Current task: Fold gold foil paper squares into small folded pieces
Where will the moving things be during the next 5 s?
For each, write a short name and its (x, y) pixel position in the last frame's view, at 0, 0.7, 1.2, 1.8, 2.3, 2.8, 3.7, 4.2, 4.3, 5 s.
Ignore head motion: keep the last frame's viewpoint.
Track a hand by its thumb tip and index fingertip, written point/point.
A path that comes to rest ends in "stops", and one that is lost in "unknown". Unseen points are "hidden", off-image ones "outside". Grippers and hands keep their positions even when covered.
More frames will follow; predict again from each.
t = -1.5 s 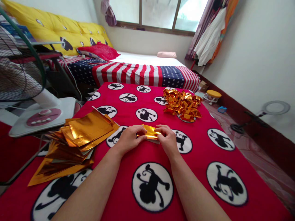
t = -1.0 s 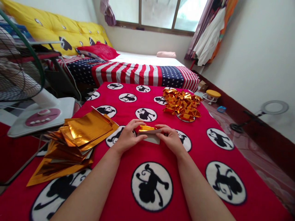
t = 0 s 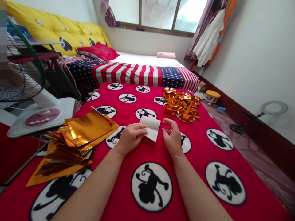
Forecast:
gold foil paper square with white back: (150, 128) (148, 126) (148, 129) (148, 129) (147, 122) stops
left hand: (144, 133)/(148, 134) (144, 133)/(146, 132) (143, 131)/(141, 133) (142, 134)/(138, 126) (144, 129)/(143, 128) (144, 129)/(142, 127) (144, 127)/(142, 126) (144, 128)/(142, 126) (144, 127)/(142, 126) (141, 126)/(141, 126)
right hand: (164, 130)/(164, 120) (157, 131)/(153, 132) (156, 131)/(158, 136) (155, 133)/(158, 136) (157, 127)/(158, 128) (154, 129)/(154, 133) (156, 128)/(155, 134) (157, 128)/(155, 131) stops

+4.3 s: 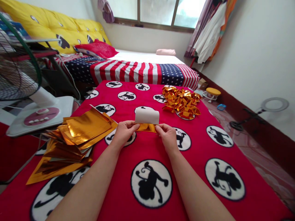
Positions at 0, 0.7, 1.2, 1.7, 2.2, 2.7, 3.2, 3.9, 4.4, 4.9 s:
gold foil paper square with white back: (147, 120) (147, 121) (147, 127) (147, 126) (147, 126) (147, 127) (147, 127) (147, 127) (146, 127) (145, 126)
left hand: (143, 125)/(141, 124) (141, 124)/(141, 124) (140, 129)/(139, 130) (138, 129)/(135, 124) (143, 130)/(141, 130) (144, 132)/(141, 130) (138, 133)/(141, 130) (140, 130)/(139, 131) (141, 131)/(140, 130) (167, 148)/(165, 129)
right hand: (156, 126)/(155, 128) (157, 126)/(155, 128) (157, 130)/(155, 132) (158, 130)/(157, 128) (156, 132)/(153, 132) (148, 133)/(153, 132) (155, 134)/(153, 132) (135, 140)/(138, 125) (141, 147)/(152, 131) (147, 146)/(145, 130)

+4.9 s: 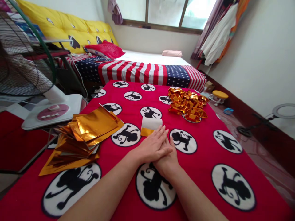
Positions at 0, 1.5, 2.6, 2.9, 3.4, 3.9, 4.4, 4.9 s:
gold foil paper square with white back: (151, 126) (152, 127) (156, 124) (156, 125) (157, 127) (156, 129) (155, 130) (157, 129)
left hand: (173, 150)/(171, 131) (146, 131)/(141, 120) (150, 127)/(147, 127) (147, 125)/(146, 128) (148, 126)/(146, 128) (146, 122)/(142, 121) (146, 122)/(144, 119) (149, 127)/(149, 122)
right hand: (152, 146)/(151, 131) (146, 145)/(155, 131) (166, 130)/(164, 131) (165, 130)/(164, 133) (163, 132)/(167, 126) (161, 134)/(170, 121) (162, 133)/(171, 122) (169, 130)/(170, 123)

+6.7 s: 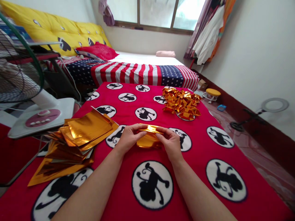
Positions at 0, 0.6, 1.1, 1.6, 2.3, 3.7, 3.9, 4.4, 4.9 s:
right hand: (156, 133)/(156, 128) (158, 132)/(157, 130) (157, 132)/(157, 130) (155, 133)/(156, 131) (159, 131)/(159, 131) (160, 131)/(163, 128) (160, 131)/(163, 129) stops

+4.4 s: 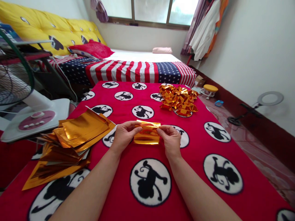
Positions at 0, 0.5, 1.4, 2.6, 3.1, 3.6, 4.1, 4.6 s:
gold foil paper square with white back: (147, 133) (147, 133) (147, 133) (147, 139) (146, 140) (145, 139) (144, 139) (147, 139)
left hand: (143, 129)/(141, 124) (143, 129)/(140, 125) (142, 127)/(140, 127) (140, 131)/(139, 132) (140, 132)/(138, 133) (140, 132)/(142, 133) stops
right hand: (157, 128)/(160, 128) (157, 129)/(160, 128) (158, 128)/(158, 129) (155, 132)/(154, 134) (155, 133)/(154, 133) (155, 133)/(151, 134) (146, 132)/(152, 133) (157, 133)/(154, 132)

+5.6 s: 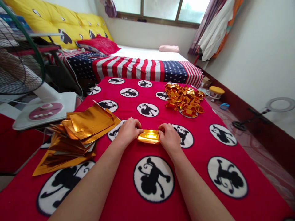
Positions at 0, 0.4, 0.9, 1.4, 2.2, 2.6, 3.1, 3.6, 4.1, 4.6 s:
left hand: (142, 130)/(140, 129) (142, 129)/(139, 129) (145, 127)/(142, 127) (151, 129)/(150, 129) (147, 127)/(145, 129) (147, 129)/(147, 129) (144, 128)/(144, 130) (136, 120)/(138, 124) (145, 122)/(144, 126) (142, 122)/(141, 124)
right hand: (161, 131)/(159, 130) (160, 130)/(158, 129) (156, 127)/(156, 128) (155, 126)/(155, 128) (163, 125)/(162, 125) (151, 130)/(151, 132) (153, 130)/(153, 132) (159, 127)/(160, 130) (157, 128)/(157, 130) (156, 129)/(154, 130)

